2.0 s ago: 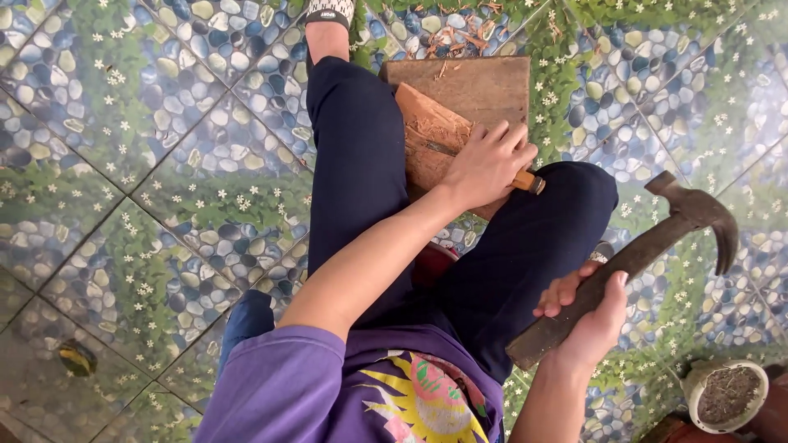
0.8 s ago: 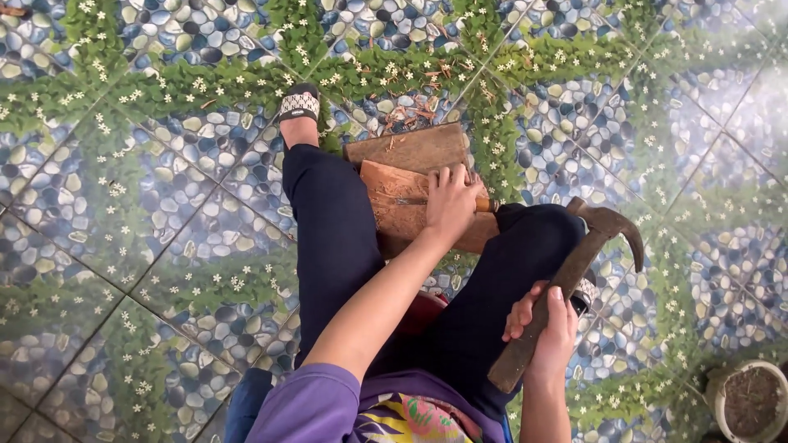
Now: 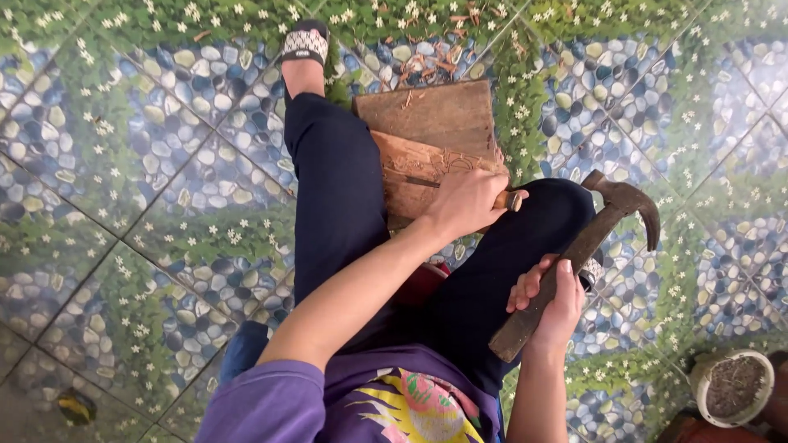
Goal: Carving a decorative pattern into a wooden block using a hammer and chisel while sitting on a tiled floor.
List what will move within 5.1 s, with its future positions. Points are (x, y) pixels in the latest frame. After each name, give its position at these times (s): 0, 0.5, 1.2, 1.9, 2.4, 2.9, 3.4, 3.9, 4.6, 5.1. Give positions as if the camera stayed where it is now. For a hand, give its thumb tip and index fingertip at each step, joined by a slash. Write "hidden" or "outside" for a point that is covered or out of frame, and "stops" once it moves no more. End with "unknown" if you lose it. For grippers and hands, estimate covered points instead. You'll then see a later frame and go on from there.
claw hammer: (576, 252) (585, 255) (584, 260) (588, 264) stops
wood-handled chisel: (464, 192) (462, 224) (463, 203) (466, 196) (462, 189) (477, 186) (477, 194) (470, 188) (462, 194) (461, 223)
left hand: (505, 207)/(491, 202) (510, 244)/(488, 249) (499, 222)/(493, 221) (497, 217)/(497, 208) (518, 214)/(507, 192) (547, 221)/(538, 189) (542, 221)/(546, 191) (535, 218)/(537, 184) (526, 219)/(503, 211) (538, 255)/(499, 225)
right hand: (565, 263)/(543, 265) (570, 272)/(547, 271) (573, 272)/(551, 271) (576, 277)/(555, 275) (579, 274)/(558, 271) (585, 275)/(562, 272) stops

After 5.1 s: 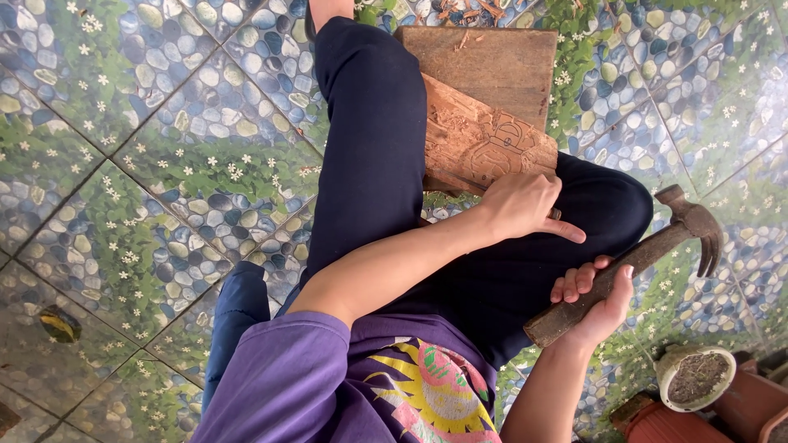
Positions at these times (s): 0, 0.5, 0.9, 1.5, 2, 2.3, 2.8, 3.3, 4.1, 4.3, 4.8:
claw hammer: (633, 262) (630, 261) (631, 261) (630, 259) (631, 261) (611, 266) (641, 285) (644, 284) (638, 281) (636, 286) (588, 273)
wood-handled chisel: (501, 197) (510, 184) (515, 165) (514, 165) (507, 156) (510, 157) (514, 164) (510, 160) (510, 158) (506, 159) (503, 156)
left hand: (586, 244)/(541, 204) (585, 244)/(545, 204) (585, 204)/(567, 178) (583, 195)/(568, 183) (556, 181)/(553, 165) (547, 186)/(557, 166) (551, 175)/(552, 181) (551, 176)/(544, 173) (547, 159)/(549, 169) (538, 157)/(536, 178) (547, 169)/(541, 167)
right hand: (629, 271)/(601, 265) (628, 272)/(602, 265) (628, 273)/(602, 264) (629, 274)/(602, 264) (627, 273)/(598, 265) (593, 279)/(572, 278) (608, 301)/(589, 302) (612, 299)/(592, 299) (607, 297)/(587, 297) (605, 302)/(583, 302) (563, 289)/(542, 292)

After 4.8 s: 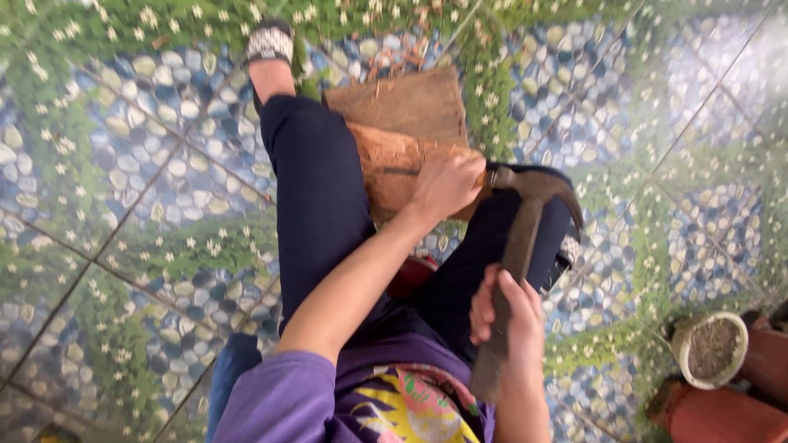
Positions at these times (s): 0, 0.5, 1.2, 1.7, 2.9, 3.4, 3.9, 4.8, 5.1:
claw hammer: (518, 255) (546, 261) (523, 256) (648, 278) (561, 235) (591, 190) (594, 185) (584, 191) (581, 187)
wood-handled chisel: (437, 175) (439, 173) (436, 170) (438, 168) (431, 167) (435, 171) (415, 124) (344, 134) (350, 132)
left hand: (477, 177)/(470, 177) (478, 175)/(475, 173) (471, 168)/(478, 168) (472, 171)/(472, 168) (475, 174)/(463, 167) (499, 178)/(489, 126) (447, 101)/(444, 129) (378, 169)/(376, 158) (379, 166)/(378, 159)
right hand: (501, 274)/(486, 282) (530, 273)/(511, 282) (506, 270)/(494, 286) (620, 291)/(606, 290) (543, 247)/(524, 257) (585, 196)/(563, 206) (587, 197)/(565, 205) (575, 198)/(556, 204) (570, 196)/(552, 202)

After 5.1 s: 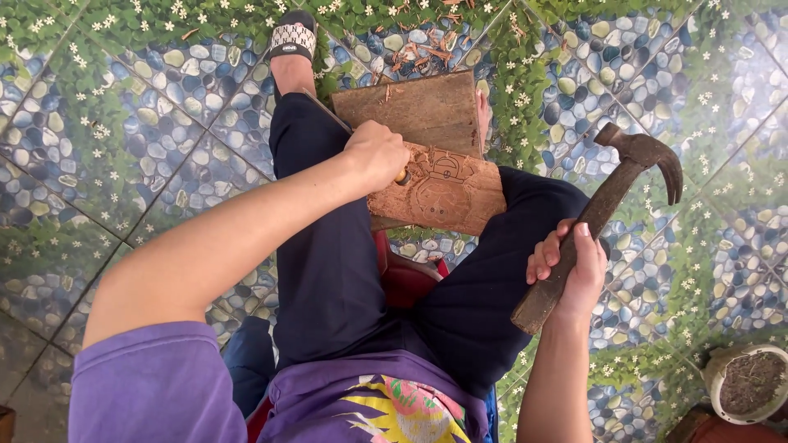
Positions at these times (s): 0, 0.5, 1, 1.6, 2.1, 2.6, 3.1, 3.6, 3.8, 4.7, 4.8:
claw hammer: (595, 218) (595, 219) (595, 223) (596, 229) (595, 230) (597, 231) stops
wood-handled chisel: (357, 137) (369, 135) (374, 133) (381, 149) (385, 149) (381, 182) (375, 183) (411, 102) (365, 132) (374, 158) (377, 159)
left hand: (386, 172)/(386, 166) (384, 174)/(381, 157) (391, 168)/(397, 159) (392, 173)/(387, 178) (392, 180)/(386, 185) (395, 191)/(383, 198) (392, 198)/(380, 205) (479, 99)/outside (414, 152)/(420, 150) (397, 175)/(396, 177) (400, 176)/(395, 180)
right hand: (581, 226)/(561, 231) (583, 227)/(562, 231) (583, 227)/(561, 231) (585, 231)/(564, 235) (580, 235)/(564, 238) (581, 233)/(567, 237) (579, 235)/(565, 237) (590, 239)/(574, 247) (593, 237)/(577, 237) stops

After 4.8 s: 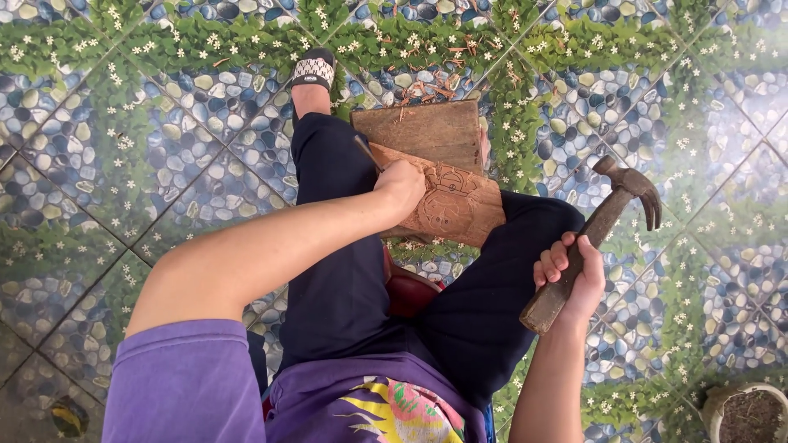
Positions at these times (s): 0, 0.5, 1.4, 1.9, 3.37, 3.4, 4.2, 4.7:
wood-handled chisel: (387, 174) (389, 184) (380, 177) (399, 163) (370, 156) (372, 154) (379, 169) (386, 187)
left hand: (407, 189)/(402, 194) (406, 199)/(401, 207) (401, 198)/(398, 204) (408, 191)/(404, 197) (397, 188)/(399, 178) (397, 189)/(400, 179) (408, 187)/(405, 186) (403, 201)/(397, 207)

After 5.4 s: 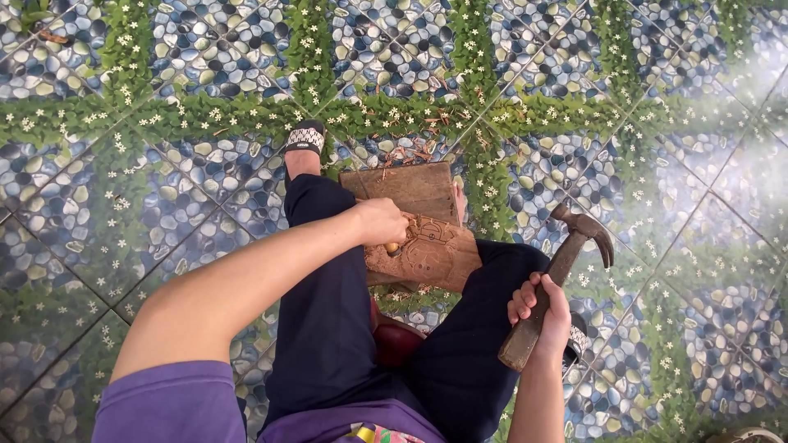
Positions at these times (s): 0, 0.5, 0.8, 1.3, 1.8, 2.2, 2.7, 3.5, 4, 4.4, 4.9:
wood-handled chisel: (377, 215) (376, 218) (379, 225) (375, 225) (367, 219) (392, 228) (363, 186) (371, 208) (376, 205) (368, 211) (376, 206)
left hand: (388, 232)/(384, 236) (387, 236)/(381, 245) (381, 235)/(376, 246) (391, 243)/(386, 247) (382, 244)/(383, 244) (401, 247)/(402, 246) (385, 216)/(383, 212) (379, 236)/(385, 234) (377, 237)/(384, 236) stops

